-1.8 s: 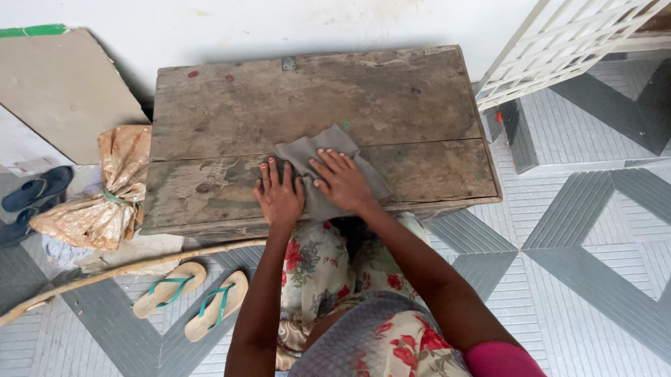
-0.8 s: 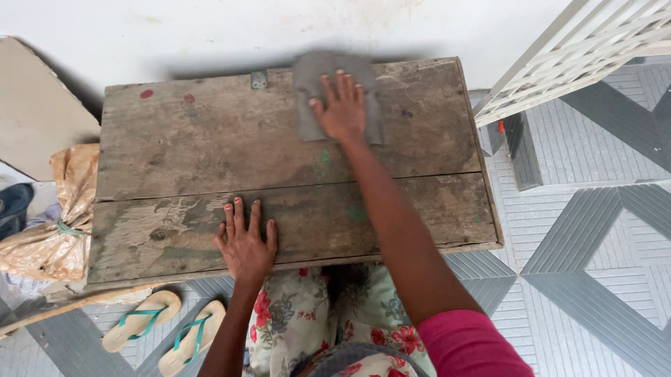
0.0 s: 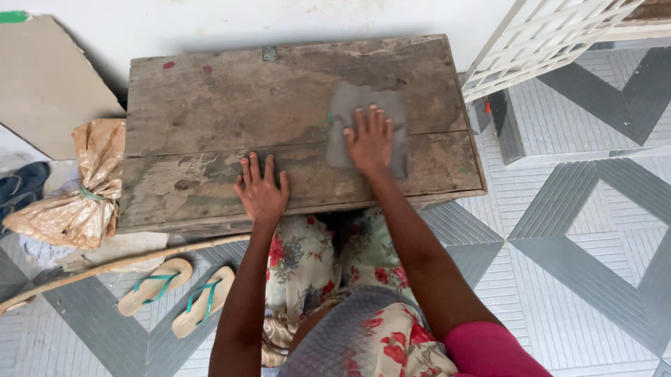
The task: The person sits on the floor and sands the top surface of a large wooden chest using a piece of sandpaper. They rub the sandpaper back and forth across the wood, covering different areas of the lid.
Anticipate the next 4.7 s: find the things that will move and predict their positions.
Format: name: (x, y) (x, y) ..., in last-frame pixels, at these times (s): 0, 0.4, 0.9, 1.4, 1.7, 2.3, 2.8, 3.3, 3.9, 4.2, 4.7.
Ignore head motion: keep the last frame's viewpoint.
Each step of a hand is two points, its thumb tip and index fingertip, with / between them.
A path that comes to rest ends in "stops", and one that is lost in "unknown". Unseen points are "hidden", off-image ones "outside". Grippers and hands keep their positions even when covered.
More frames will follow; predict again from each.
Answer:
gray sandpaper sheet: (368, 130) (303, 167) (304, 172) (265, 159) (142, 179) (274, 100) (230, 81) (151, 131) (253, 150) (333, 162) (197, 171)
left hand: (282, 174)/(269, 156) (278, 180)/(268, 163) (303, 155)/(287, 139) (298, 160)/(283, 138) (173, 160)/(148, 150) (308, 98)/(293, 80) (261, 72)/(246, 57) (174, 113)/(152, 104) (287, 145)/(267, 126) (368, 174)/(360, 149) (231, 159)/(211, 143)
right hand: (348, 130)/(360, 110) (301, 158)/(300, 140) (395, 153)/(406, 134) (395, 144)/(407, 125) (394, 149)/(408, 130) (389, 147)/(403, 129) stops

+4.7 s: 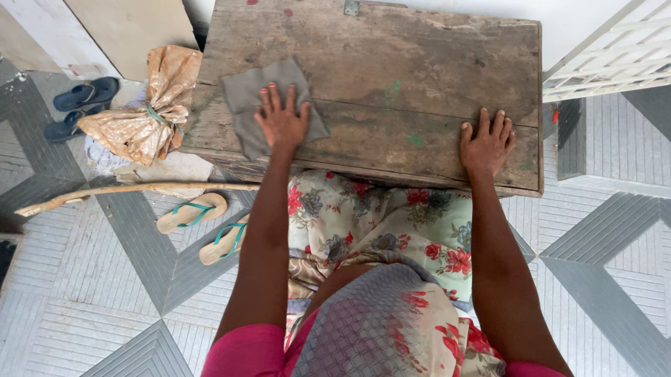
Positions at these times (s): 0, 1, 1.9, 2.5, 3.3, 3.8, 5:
gray sandpaper sheet: (273, 108) (378, 119) (215, 114) (298, 112) (282, 106) (228, 121) (311, 90)
left hand: (306, 103)/(290, 84) (412, 131)/(404, 107) (240, 103)/(220, 90) (335, 108)/(317, 88) (315, 106)/(301, 86) (254, 113)/(233, 99) (345, 95)/(334, 72)

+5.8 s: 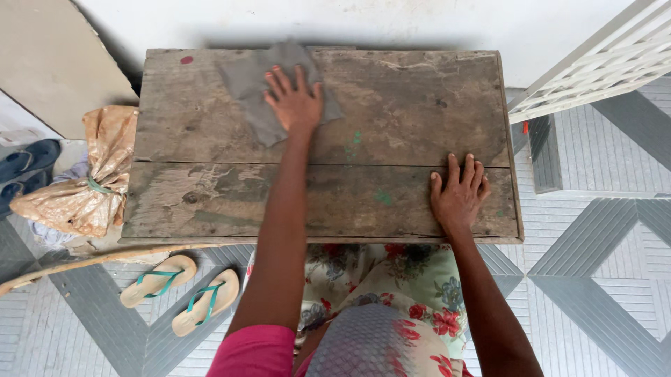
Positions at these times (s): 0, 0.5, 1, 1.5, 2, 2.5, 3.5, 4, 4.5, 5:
gray sandpaper sheet: (280, 91) (398, 132) (177, 188) (190, 208) (407, 211) (231, 207) (396, 119) (340, 83) (178, 120) (175, 173)
left hand: (317, 84)/(296, 65) (434, 151)/(428, 126) (212, 172)/(189, 155) (227, 192)/(200, 178) (444, 241)/(441, 208) (268, 200)/(249, 177) (434, 131)/(425, 104) (372, 92)/(368, 72) (202, 107)/(183, 91) (206, 151)/(178, 140)
right hand: (437, 174)/(453, 156) (442, 179)/(459, 158) (446, 180)/(464, 160) (447, 180)/(465, 160) (451, 202)/(466, 177) (451, 206)/(465, 181) (474, 185)/(490, 167) (475, 189)/(493, 171) (473, 190)/(490, 175) (474, 186)/(493, 168)

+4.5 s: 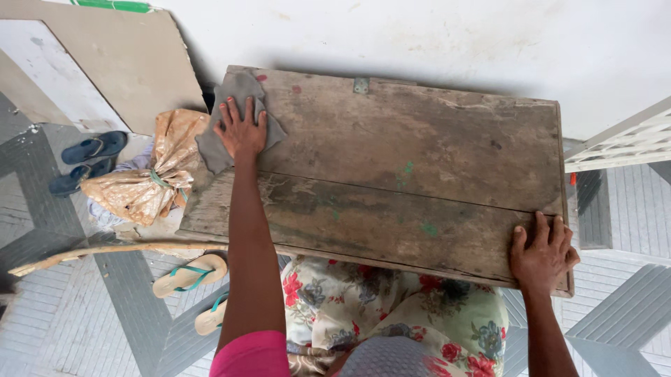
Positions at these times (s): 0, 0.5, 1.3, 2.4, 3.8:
gray sandpaper sheet: (239, 121) (230, 170) (421, 218) (470, 134) (278, 185)
left hand: (263, 113)/(248, 96) (261, 154)/(238, 140) (455, 251)/(455, 219) (510, 152)/(502, 125) (313, 177)/(294, 158)

